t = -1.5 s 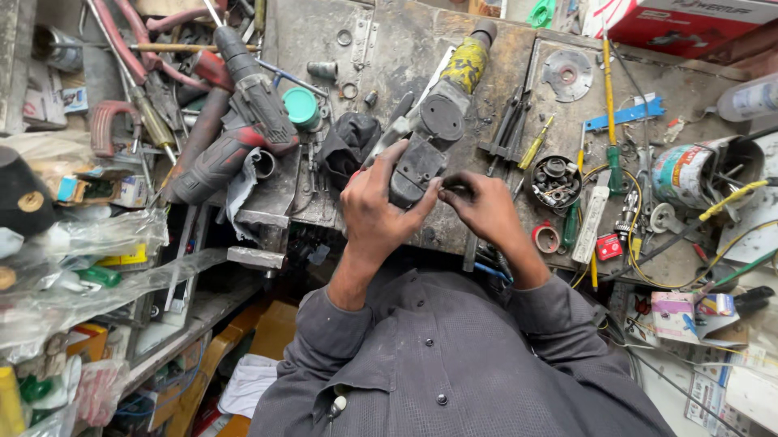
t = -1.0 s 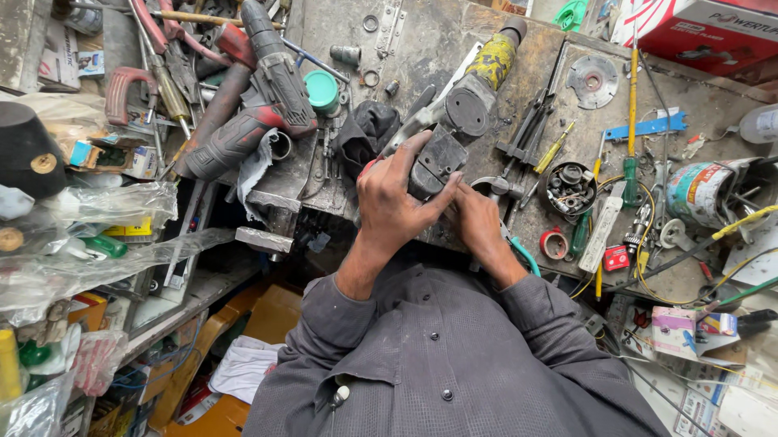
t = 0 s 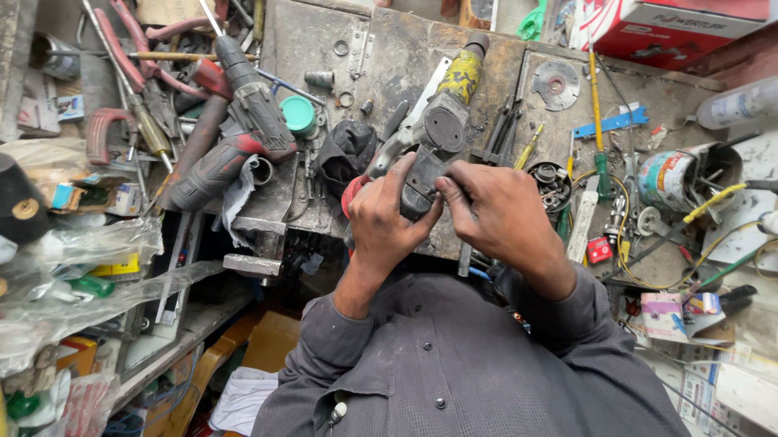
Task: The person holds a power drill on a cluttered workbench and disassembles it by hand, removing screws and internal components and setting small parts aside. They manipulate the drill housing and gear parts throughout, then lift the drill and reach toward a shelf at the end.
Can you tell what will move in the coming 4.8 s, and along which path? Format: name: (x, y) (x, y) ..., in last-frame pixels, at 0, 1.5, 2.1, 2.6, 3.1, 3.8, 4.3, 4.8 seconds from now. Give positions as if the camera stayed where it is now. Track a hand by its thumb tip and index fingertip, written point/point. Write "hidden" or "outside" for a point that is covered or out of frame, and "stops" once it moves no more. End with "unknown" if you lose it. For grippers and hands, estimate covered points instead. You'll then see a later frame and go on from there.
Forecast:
metal hex key: hidden hidden (482, 170) (475, 175) (482, 182) (471, 178) (457, 189) (436, 189)
left hand: (439, 195)/(410, 152) (425, 196)/(416, 177) (419, 188)/(413, 173) (417, 188)/(411, 171) (422, 192)/(414, 174) (419, 191)/(402, 155) (419, 193)/(401, 155) (424, 188)/(404, 152)
right hand: (441, 186)/(455, 189) (408, 179)/(415, 136) (439, 208)/(440, 197) (445, 181)/(432, 160) (409, 179)/(425, 170) (412, 188)/(421, 164) (431, 194)/(411, 180) (425, 188)/(414, 175)

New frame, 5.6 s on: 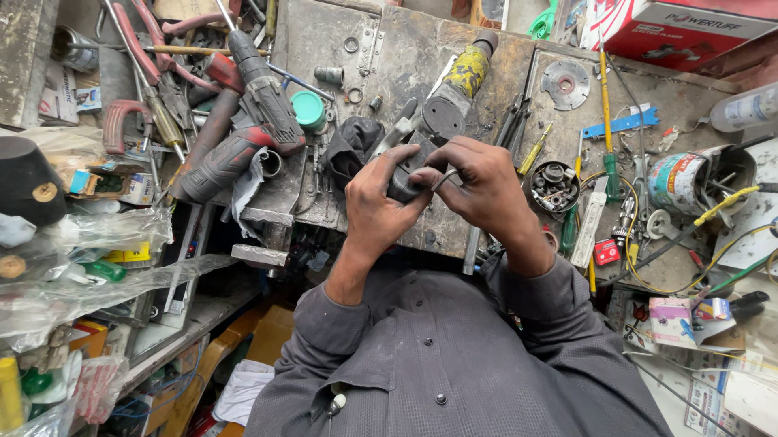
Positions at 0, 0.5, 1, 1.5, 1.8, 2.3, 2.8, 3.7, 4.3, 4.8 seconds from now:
metal hex key: (442, 180) (480, 187) (470, 196) (462, 203) stops
round tin of screws: (553, 187) (553, 187) (553, 187) (553, 187) (553, 187) (555, 183) (519, 159) (461, 149) stops
steel claw hammer: (472, 243) (472, 243) (472, 243) (472, 243) (472, 243) (472, 243) (472, 243) (479, 210) (494, 209) (527, 201)
small dark bolt: hidden (446, 174) (438, 207) hidden hidden hidden hidden hidden hidden hidden
right hand: (421, 179)/(426, 163) (452, 184)/(456, 171) (437, 211)/(438, 199) (449, 214)/(452, 188) (449, 220)/(454, 201) (533, 212)/(544, 202) (513, 199)/(515, 191) (477, 192)/(499, 174) (505, 189)/(516, 176) (550, 178)/(578, 169)

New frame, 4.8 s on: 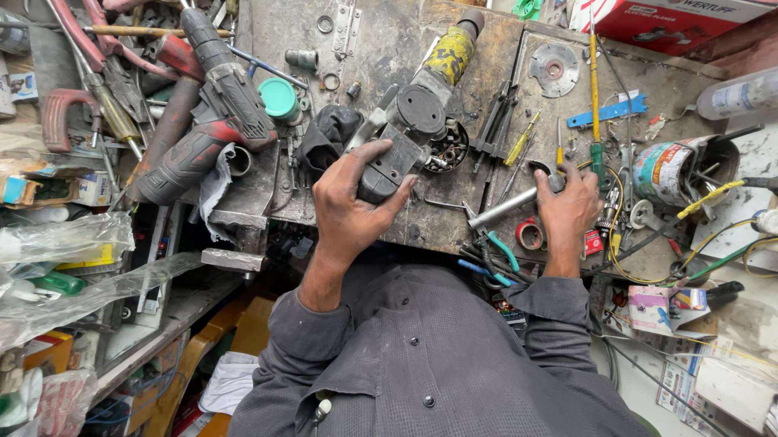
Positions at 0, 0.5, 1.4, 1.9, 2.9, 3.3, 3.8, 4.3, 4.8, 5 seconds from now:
round tin of screws: (445, 146) (445, 153) (446, 177) stops
right hand: (535, 168)/(563, 158) (442, 184)/(443, 173) (447, 172)/(460, 162) (482, 181)/(481, 186) (495, 180)/(505, 170) (470, 181)/(471, 166) (500, 180)/(509, 171) (510, 187)/(517, 178) (484, 194)/(490, 185) (479, 198)/(484, 191)

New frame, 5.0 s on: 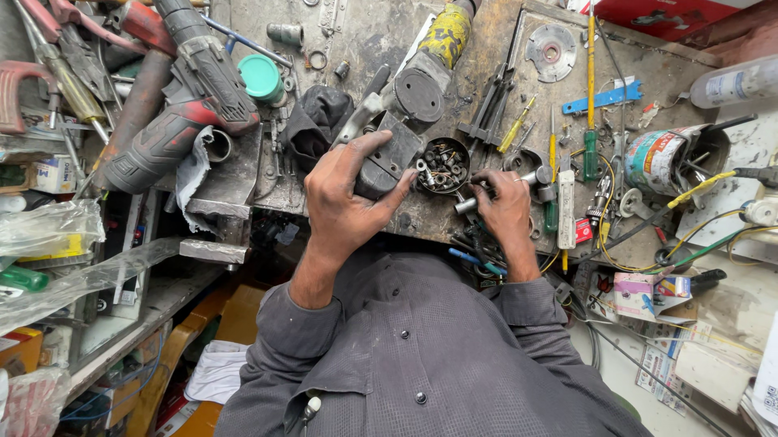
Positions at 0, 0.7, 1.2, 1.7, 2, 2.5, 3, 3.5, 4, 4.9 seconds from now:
right hand: (471, 185)/(476, 178) (437, 183)/(448, 167) (461, 166)/(472, 155) (449, 173)/(449, 162) (442, 175)/(439, 167) (457, 172)/(455, 165) (468, 177)/(461, 170) (468, 184)/(461, 174) (466, 183)/(457, 175) (396, 153)/(390, 139)

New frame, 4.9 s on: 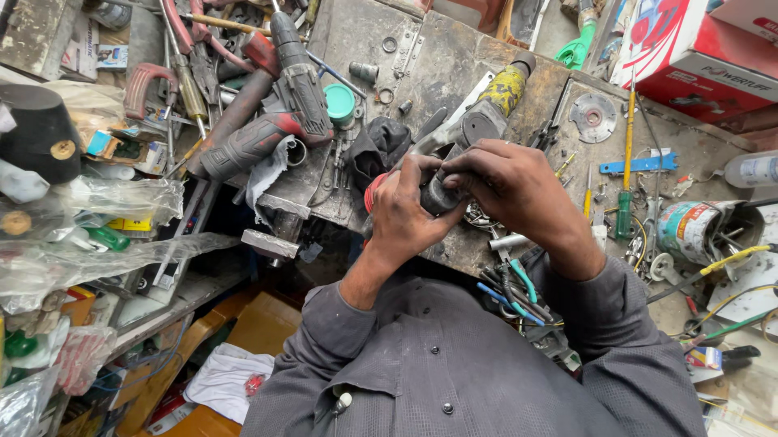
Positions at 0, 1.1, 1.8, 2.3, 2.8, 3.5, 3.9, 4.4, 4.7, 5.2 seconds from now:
metal hex key: hidden hidden hidden hidden hidden hidden (460, 241) (525, 197) (492, 181) (473, 160)
right hand: (454, 181)/(451, 168) (439, 172)/(463, 176) (440, 176)/(461, 170) (600, 173)/(598, 183) (563, 210)/(569, 208) (475, 242)/(483, 240) (475, 255)/(481, 249) (521, 244)/(508, 243) (504, 195)/(510, 201) (489, 162)/(476, 155)

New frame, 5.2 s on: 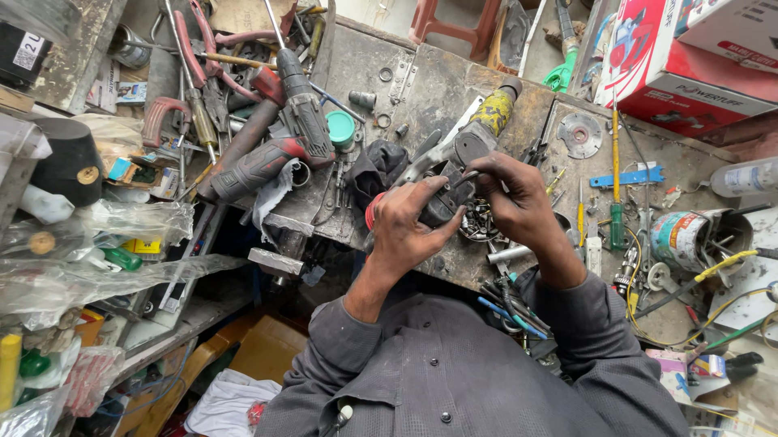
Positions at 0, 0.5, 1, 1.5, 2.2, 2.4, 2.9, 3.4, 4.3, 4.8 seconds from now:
left hand: (461, 211)/(445, 181) (460, 212)/(446, 181) (468, 215)/(452, 185) (472, 219)/(449, 190) (466, 218)/(443, 181) (460, 210)/(439, 179) (464, 209)/(433, 181) (462, 210)/(431, 183) (459, 207)/(426, 183) (455, 212)/(429, 192)
right hand: (481, 178)/(468, 172) (473, 179)/(462, 171) (477, 210)/(476, 165) (414, 152)/(415, 143) (441, 167)/(424, 131) (482, 194)/(474, 152) (493, 195)/(483, 155) (488, 183)/(474, 146) (475, 185)/(474, 170) (442, 238)/(439, 198)

